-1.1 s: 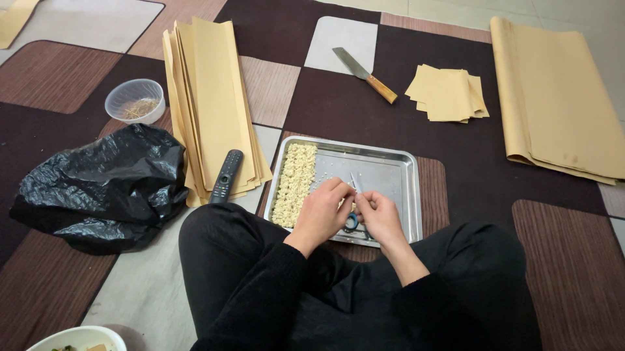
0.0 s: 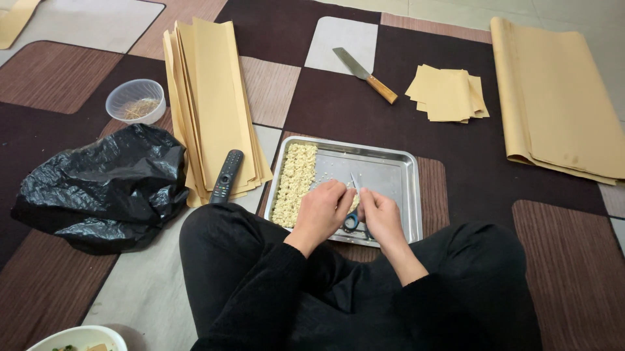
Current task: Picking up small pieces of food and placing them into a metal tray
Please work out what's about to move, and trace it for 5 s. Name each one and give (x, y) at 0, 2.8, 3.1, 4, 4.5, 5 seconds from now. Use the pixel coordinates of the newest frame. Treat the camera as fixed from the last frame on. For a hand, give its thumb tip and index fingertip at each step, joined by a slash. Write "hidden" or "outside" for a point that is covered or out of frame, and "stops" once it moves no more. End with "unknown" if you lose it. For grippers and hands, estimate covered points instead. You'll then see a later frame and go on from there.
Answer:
black plastic bag of dough: (103, 187) (103, 187) (210, 174) (249, 206) (241, 204) (136, 242)
left hand: (352, 193)/(341, 203) (254, 143)/(249, 126) (219, 155)/(182, 118) (250, 189)/(251, 183) (224, 149)/(215, 147) (225, 162)/(217, 163)
right hand: (361, 192)/(356, 216) (489, 267)/(478, 290) (385, 243)/(385, 263) (279, 214)/(284, 190) (274, 219)/(281, 194) (281, 258)/(277, 247)

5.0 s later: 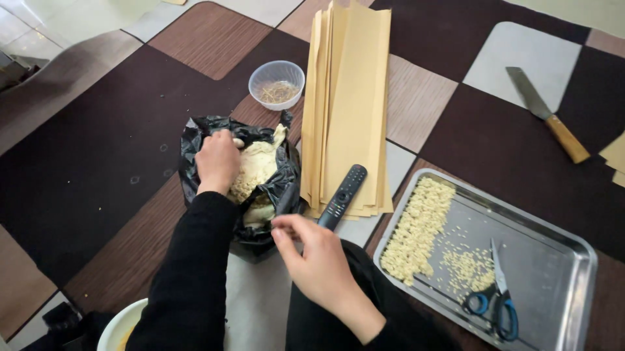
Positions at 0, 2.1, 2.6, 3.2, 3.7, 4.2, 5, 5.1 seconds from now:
small lump of pale dough: (237, 142) (342, 192) (349, 191) (354, 194) (353, 189) (346, 191) (354, 208) (357, 210)
left hand: (235, 142)/(227, 142) (340, 199)/(338, 189) (347, 196)/(344, 188) (354, 199)/(356, 192) (351, 193)/(352, 185) (339, 199)/(340, 190) (353, 213)/(354, 203) (352, 210)/(356, 199)
right hand: (278, 236)/(276, 226) (561, 251)/(545, 253) (531, 286)/(508, 276) outside/(594, 265) (512, 191)/(446, 159) (458, 180)/(412, 164) (364, 200)/(353, 198) (366, 199)/(356, 196)

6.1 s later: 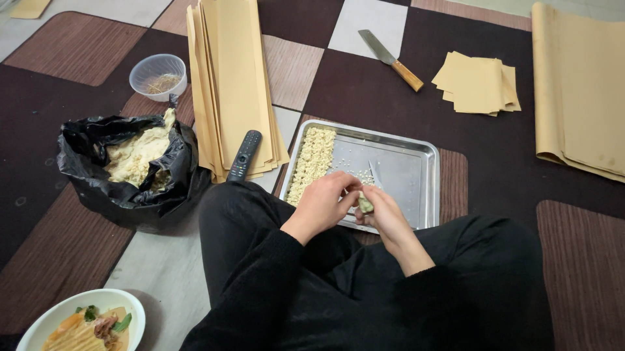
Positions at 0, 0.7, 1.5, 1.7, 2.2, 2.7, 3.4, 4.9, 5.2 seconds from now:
small lump of pale dough: (365, 203) (372, 204) (363, 205) (364, 205) (377, 204) (379, 203) (365, 205) stops
left hand: (355, 196)/(357, 191) (346, 177)/(345, 179) (354, 191)/(352, 191) (354, 192)/(351, 191) (348, 173)/(339, 182) (354, 178)/(339, 192) (354, 194)/(358, 188) (353, 187)/(352, 175) (353, 195)/(354, 192)
right hand: (365, 187)/(355, 188) (370, 186)/(364, 196) (359, 189)/(354, 193) (359, 189)/(355, 193) (379, 183)/(375, 195) (385, 178)/(376, 192) (361, 189)/(357, 194) (364, 188)/(363, 193) (359, 192)/(357, 197)

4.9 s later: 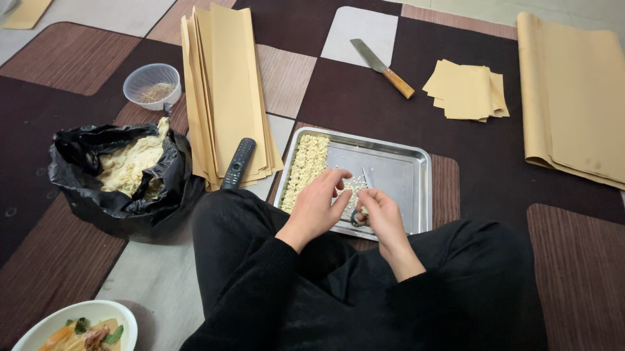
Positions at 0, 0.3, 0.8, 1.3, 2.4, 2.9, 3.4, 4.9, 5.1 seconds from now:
left hand: (350, 193)/(348, 182) (349, 202)/(350, 199) (344, 192)/(341, 195) (349, 193)/(338, 203) (355, 213)/(354, 208) (346, 196)/(344, 197) (352, 190)/(342, 198) (344, 188)/(340, 192) (347, 190)/(339, 196)
right hand: (360, 194)/(359, 200) (356, 198)/(354, 204) (359, 199)/(357, 210) (365, 192)/(359, 208) (366, 195)/(355, 191) (358, 196)/(352, 191) (365, 193)/(350, 202) (368, 196)/(364, 204) (379, 188)/(370, 205)

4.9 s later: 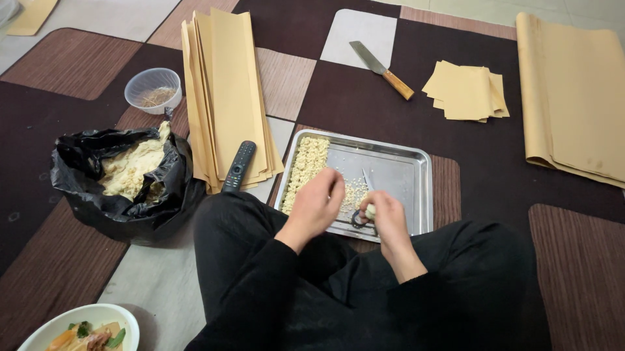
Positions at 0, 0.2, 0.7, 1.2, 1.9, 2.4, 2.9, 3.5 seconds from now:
left hand: (344, 187)/(340, 190) (346, 189)/(338, 195) (351, 192)/(345, 197) (350, 196)/(354, 188) (352, 198)/(349, 197) (351, 188)/(341, 196) (343, 187)/(345, 175) (350, 187)/(350, 190)
right hand: (368, 195)/(365, 202) (379, 186)/(370, 203) (377, 187)/(368, 203) (364, 191)/(358, 199) (357, 195)/(353, 203) (370, 188)/(366, 199) (374, 187)/(365, 201) (362, 193)/(350, 191)

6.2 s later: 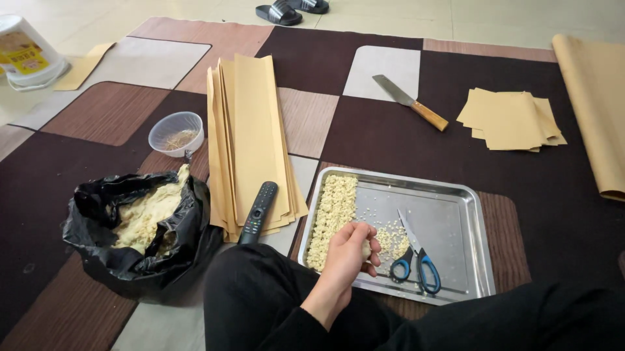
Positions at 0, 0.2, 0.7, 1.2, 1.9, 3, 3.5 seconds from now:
small lump of pale dough: (365, 250) (365, 239) (353, 164) (363, 160) (374, 174) (391, 190) (398, 186)
left hand: (364, 229)/(375, 234) (365, 218)/(374, 223) (358, 148)/(361, 154) (365, 138)/(373, 144) (381, 162)/(385, 166) (376, 169)/(375, 167) (369, 153)/(362, 163)

